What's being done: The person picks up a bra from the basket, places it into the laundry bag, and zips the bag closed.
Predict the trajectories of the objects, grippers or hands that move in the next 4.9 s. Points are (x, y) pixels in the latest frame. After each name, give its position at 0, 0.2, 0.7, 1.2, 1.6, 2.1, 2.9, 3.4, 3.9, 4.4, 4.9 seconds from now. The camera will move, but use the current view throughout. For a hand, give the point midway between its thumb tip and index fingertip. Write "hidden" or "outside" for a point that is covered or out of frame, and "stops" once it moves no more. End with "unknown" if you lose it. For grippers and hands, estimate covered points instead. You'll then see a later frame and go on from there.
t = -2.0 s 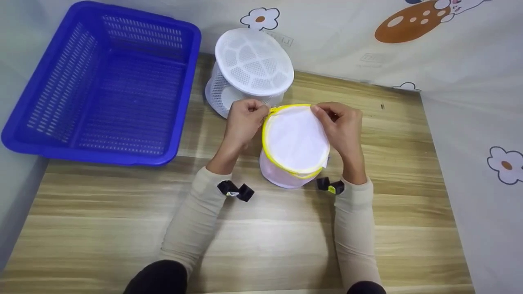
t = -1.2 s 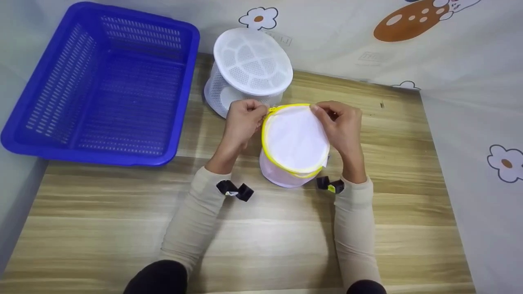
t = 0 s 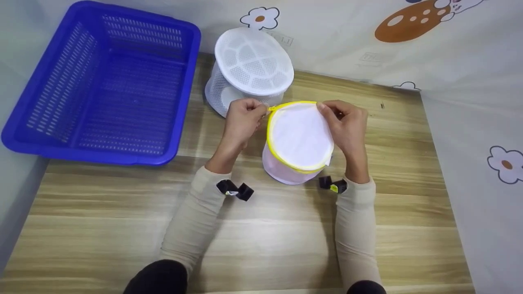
white mesh laundry bag with yellow zipper: (298, 142) (299, 141) (299, 140) (299, 140) (300, 139) (301, 139) (294, 141) (286, 147) (282, 152) stops
right hand: (319, 107) (320, 106) (321, 106) (321, 105) (324, 105) (324, 104) (315, 110) (305, 116) (298, 121) (301, 118) (303, 117)

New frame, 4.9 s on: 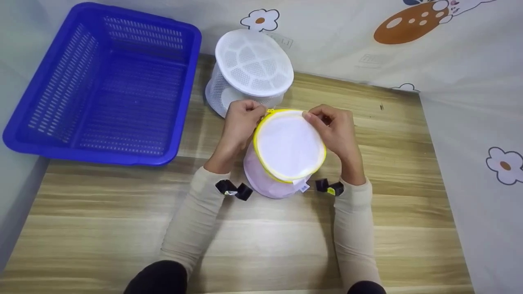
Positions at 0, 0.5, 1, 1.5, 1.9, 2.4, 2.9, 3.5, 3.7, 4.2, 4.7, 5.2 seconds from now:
white mesh laundry bag with yellow zipper: (285, 153) (287, 151) (288, 152) (289, 150) (293, 147) (293, 147) (294, 145) (296, 142) stops
right hand: (303, 118) (307, 117) (307, 117) (310, 115) (315, 113) (315, 113) (318, 112) (322, 110) (322, 110) (323, 109) stops

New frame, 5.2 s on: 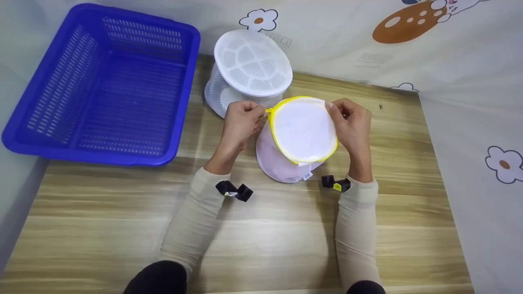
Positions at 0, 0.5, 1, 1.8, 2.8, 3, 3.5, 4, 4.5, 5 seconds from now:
white mesh laundry bag with yellow zipper: (297, 139) (297, 139) (291, 140) (285, 148) (289, 148) (289, 147) (291, 144) (292, 143) (294, 140) (296, 138)
right hand: (326, 109) (325, 109) (316, 111) (300, 118) (306, 115) (307, 113) (313, 111) (313, 110) (317, 108) (320, 107)

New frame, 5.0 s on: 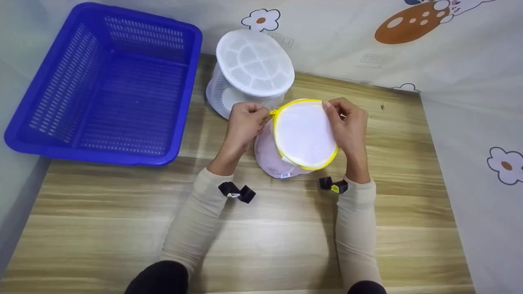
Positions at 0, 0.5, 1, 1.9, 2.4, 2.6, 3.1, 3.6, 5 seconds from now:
white mesh laundry bag with yellow zipper: (297, 138) (297, 138) (296, 137) (286, 148) (288, 151) (290, 150) (292, 149) (294, 147) (296, 143)
right hand: (322, 107) (323, 108) (321, 108) (304, 121) (303, 124) (306, 121) (308, 118) (312, 116) (317, 114)

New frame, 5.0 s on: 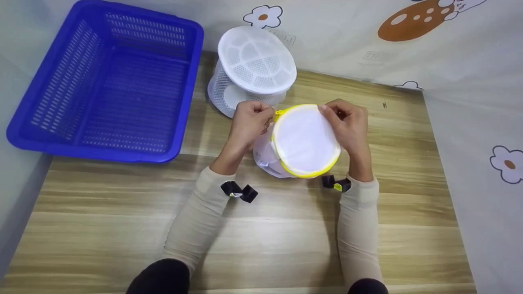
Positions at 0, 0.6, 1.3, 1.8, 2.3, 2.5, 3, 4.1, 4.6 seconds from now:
right hand: (319, 112) (322, 109) (325, 107) (329, 106) (330, 105) (330, 104) (323, 111) (309, 118) (309, 118)

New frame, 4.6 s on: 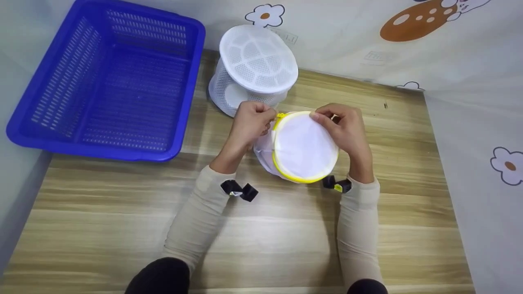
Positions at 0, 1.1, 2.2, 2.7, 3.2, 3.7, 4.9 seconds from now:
white mesh laundry bag with yellow zipper: (297, 147) (301, 143) (304, 140) (305, 138) (307, 135) (308, 133) (327, 108)
left hand: (271, 118) (271, 118) (272, 119) (271, 119) (271, 118) (270, 120) (277, 129)
right hand: (311, 118) (317, 114) (323, 111) (323, 109) (327, 107) (330, 104) (359, 101)

